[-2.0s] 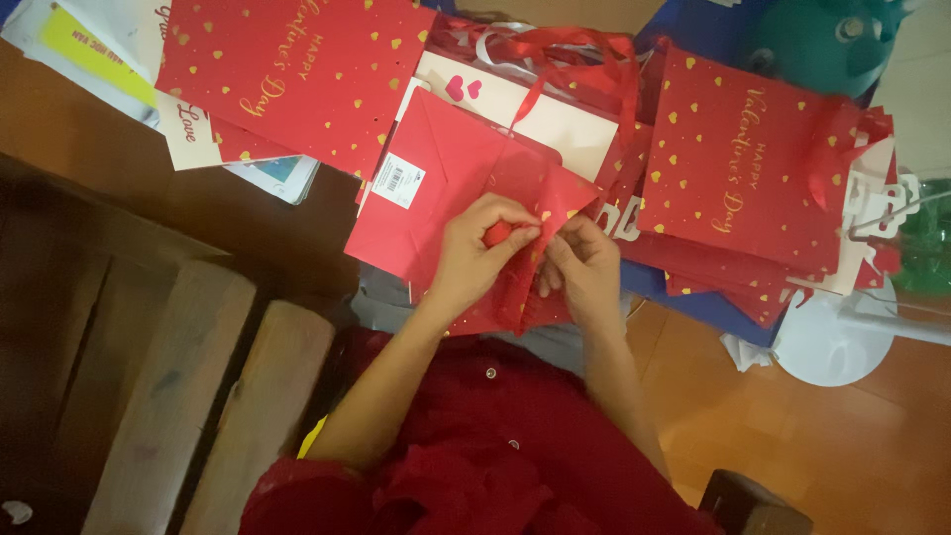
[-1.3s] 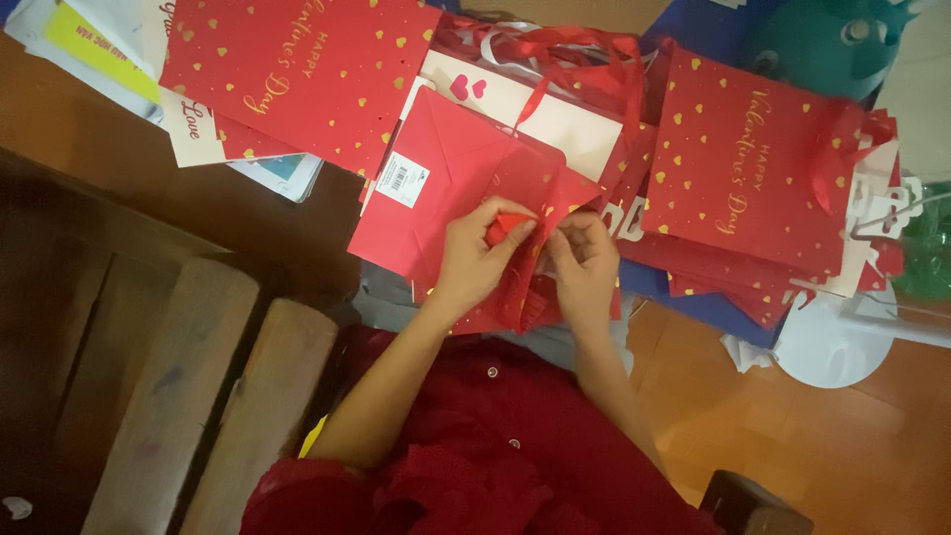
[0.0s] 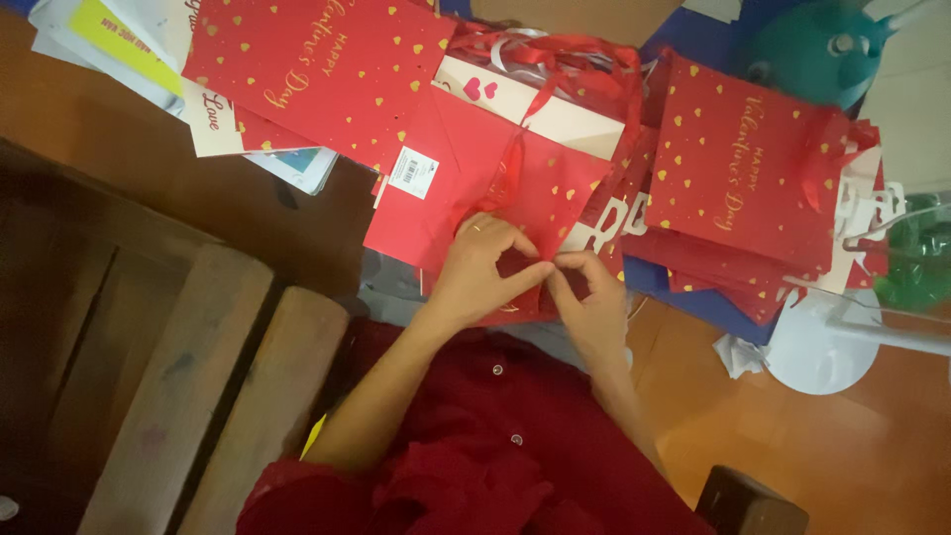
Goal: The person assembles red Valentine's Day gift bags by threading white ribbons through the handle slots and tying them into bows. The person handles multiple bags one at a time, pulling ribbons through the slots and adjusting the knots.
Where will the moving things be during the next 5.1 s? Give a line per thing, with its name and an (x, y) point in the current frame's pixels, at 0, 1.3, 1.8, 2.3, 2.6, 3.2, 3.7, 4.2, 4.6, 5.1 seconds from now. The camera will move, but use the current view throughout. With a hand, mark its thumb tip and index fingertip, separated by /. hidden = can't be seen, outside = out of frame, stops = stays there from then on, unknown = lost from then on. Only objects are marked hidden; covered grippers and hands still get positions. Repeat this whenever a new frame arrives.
red ribbon handle: (544, 265) (561, 258) (559, 252) (572, 247) (557, 262) (550, 258) (539, 277) (537, 279) (543, 264) (648, 87)
left hand: (544, 271)/(526, 257) (542, 261)/(529, 259) (541, 258)/(528, 256) (537, 249)/(522, 251) (541, 256)/(526, 256) (542, 261)/(531, 258) (532, 263)/(533, 254) (530, 266)/(526, 261) (542, 274)/(523, 256) (521, 257)/(514, 248)
right hand: (549, 272)/(554, 264) (575, 250)/(581, 245) (567, 248)/(575, 244) (577, 249)/(584, 240) (548, 263)/(557, 249) (552, 259)/(559, 254) (564, 260)/(560, 252) (567, 272)/(554, 252) (565, 274)/(550, 253) (656, 80)/(673, 46)

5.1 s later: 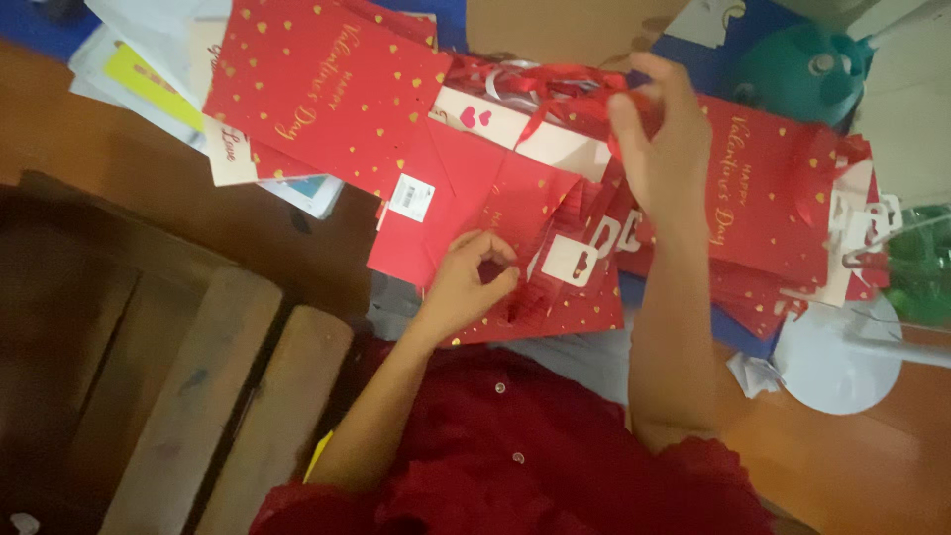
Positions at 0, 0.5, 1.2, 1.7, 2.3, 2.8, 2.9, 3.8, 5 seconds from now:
red Valentine's gift bag with gold hearts: (475, 217) (491, 224) (324, 85) stops
cream 'Packed with Love' gift bag: (520, 140) (520, 140) (520, 140) (497, 195) (492, 213) (500, 234) (499, 234) (510, 251) (556, 269)
white ribbon handle: hidden hidden hidden hidden (549, 243) (567, 257) (567, 260) (599, 302) (661, 325)
left hand: (513, 273)/(507, 264) (515, 270)/(515, 261) (450, 279)/(456, 272) (575, 227)/(562, 197) (548, 252)/(536, 255) (564, 270)/(565, 271) (565, 276)/(564, 278) (595, 324)/(585, 317) (441, 213)/(467, 194)
right hand: (628, 106)/(642, 76) (552, 288)/(596, 227) (491, 192)/(498, 145) (591, 251)/(605, 216) (591, 253)/(615, 217) (563, 257)/(573, 232) (570, 257)/(576, 234) (528, 282)/(535, 269) (574, 262)/(581, 270)

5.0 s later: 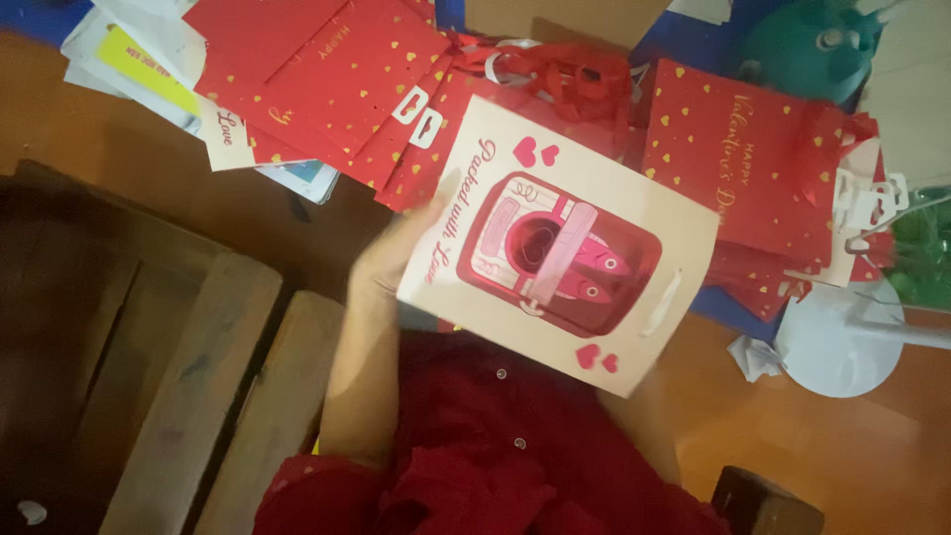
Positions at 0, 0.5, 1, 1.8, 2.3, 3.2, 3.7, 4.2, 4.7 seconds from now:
cream 'Packed with Love' gift bag: (557, 250) (527, 216) (477, 211) (462, 212) (463, 212) (484, 220) (465, 228) (463, 218) (467, 221)
white ribbon handle: (663, 303) (672, 226) (589, 211) (521, 219) (517, 223) (508, 226) (493, 215) (498, 210) (521, 236)
left hand: (440, 193)/(466, 174) (424, 197)/(367, 107) (584, 243)/(566, 203) (516, 215)/(504, 212) (517, 205)/(512, 202) (516, 224)/(518, 215) (498, 207)/(500, 204) (509, 205)/(509, 191) (538, 231)/(535, 219)
right hand: (575, 241)/(582, 249) (673, 213)/(671, 233) (583, 220)/(599, 190) (560, 219)/(557, 205) (553, 223)/(543, 221) (566, 231)/(558, 227) (551, 259)/(547, 260) (562, 229)/(553, 223) (557, 229)/(550, 228)

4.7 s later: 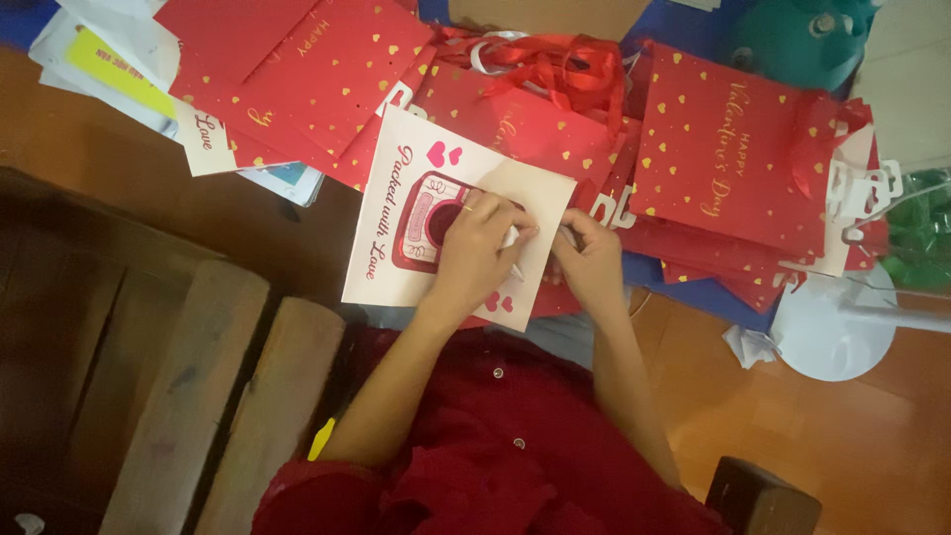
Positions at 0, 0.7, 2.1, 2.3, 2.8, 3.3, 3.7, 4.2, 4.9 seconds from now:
cream 'Packed with Love' gift bag: (456, 223) (457, 226) (462, 224) (464, 224) (456, 228) (464, 217) (451, 193) (461, 183) (461, 185)
white ribbon handle: (511, 238) (517, 229) (509, 233) (512, 232) (481, 230) (524, 275) (516, 253) (513, 239) (531, 238)
left hand: (529, 233)/(526, 220) (516, 211)/(511, 204) (529, 228)/(525, 212) (532, 228)/(529, 213) (496, 203)/(489, 189) (532, 269)/(530, 258) (518, 227)/(512, 218) (530, 248)/(515, 225) (521, 248)/(515, 236)
right hand: (548, 229)/(542, 227) (546, 235)/(543, 233) (547, 226)/(551, 230) (548, 231)/(552, 230) (557, 216)/(545, 227) (566, 219)/(567, 202) (547, 237)/(535, 220) (540, 232)/(536, 230) (535, 243)/(540, 233)

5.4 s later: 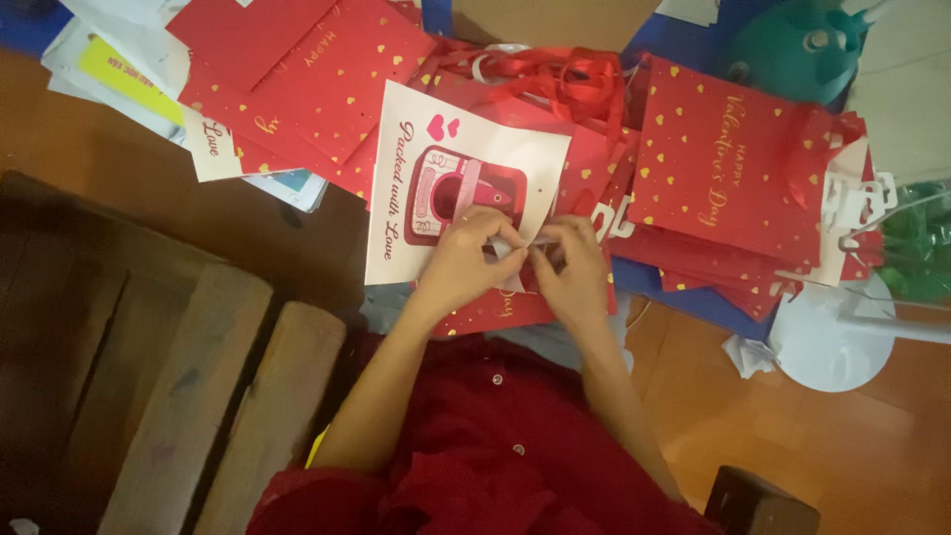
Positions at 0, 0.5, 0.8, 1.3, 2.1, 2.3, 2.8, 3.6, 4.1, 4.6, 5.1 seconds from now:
white ribbon handle: (535, 242) (540, 241) (544, 245) (554, 245) (561, 256) (568, 244) (557, 258) (552, 255) (548, 262) (548, 265) (585, 258)
left hand: (521, 256)/(516, 243) (521, 255)/(513, 244) (521, 255)/(513, 246) (520, 254)/(510, 248) (519, 252)/(510, 248) (519, 253)/(508, 249) (519, 253)/(508, 249) (523, 251)/(511, 247) (519, 247)/(508, 238) (520, 247)/(518, 236) (522, 252)/(514, 221)
right hand: (535, 252)/(542, 237) (534, 254)/(545, 232) (541, 249)/(545, 239) (533, 250)/(546, 227) (538, 239)/(545, 236) (549, 239)/(564, 226) (539, 244)/(551, 236) (532, 257)/(545, 237) (532, 261)/(542, 234) (533, 259)/(534, 235) (576, 229)/(568, 219)

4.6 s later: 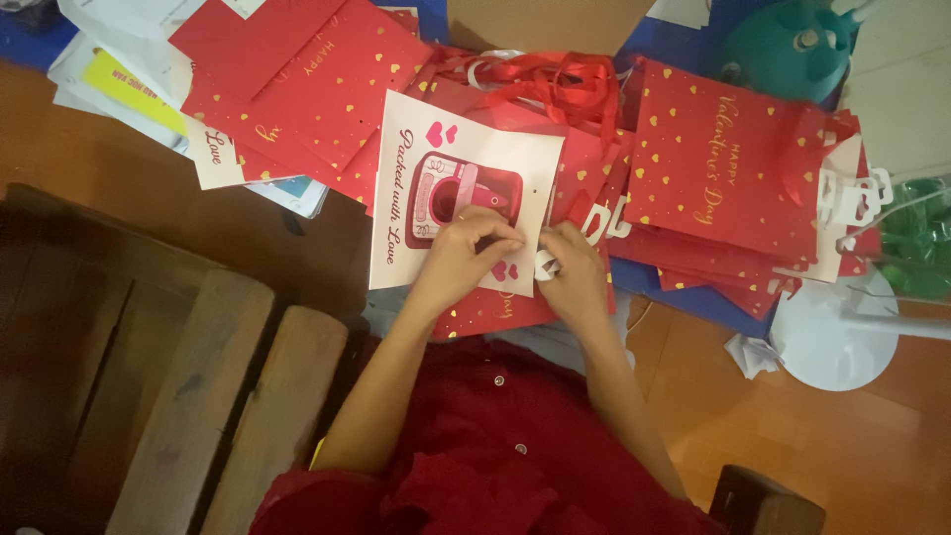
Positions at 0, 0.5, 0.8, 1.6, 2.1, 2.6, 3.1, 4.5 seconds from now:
cream 'Packed with Love' gift bag: (462, 199) (461, 196) (457, 200) (445, 185) (489, 218) (468, 229) (470, 245) (498, 255)
white ribbon handle: (545, 265) (582, 255) (565, 105) (559, 83) stops
white ribbon handle: hidden hidden hidden hidden (557, 247) (536, 241) (527, 272) (549, 292)
left hand: (517, 247)/(515, 237) (519, 252)/(510, 222) (515, 253)/(507, 234) (464, 310)/(452, 308) (555, 252)/(554, 234) (540, 237)/(530, 229) (525, 262)/(520, 260) (453, 209)/(452, 192)
right hand: (530, 259)/(531, 236) (572, 228)/(563, 219) (562, 128)/(586, 73) (568, 215)/(558, 201) (542, 261)/(549, 223) (545, 259)/(567, 213) (544, 257)/(544, 235) (553, 256)/(543, 233)

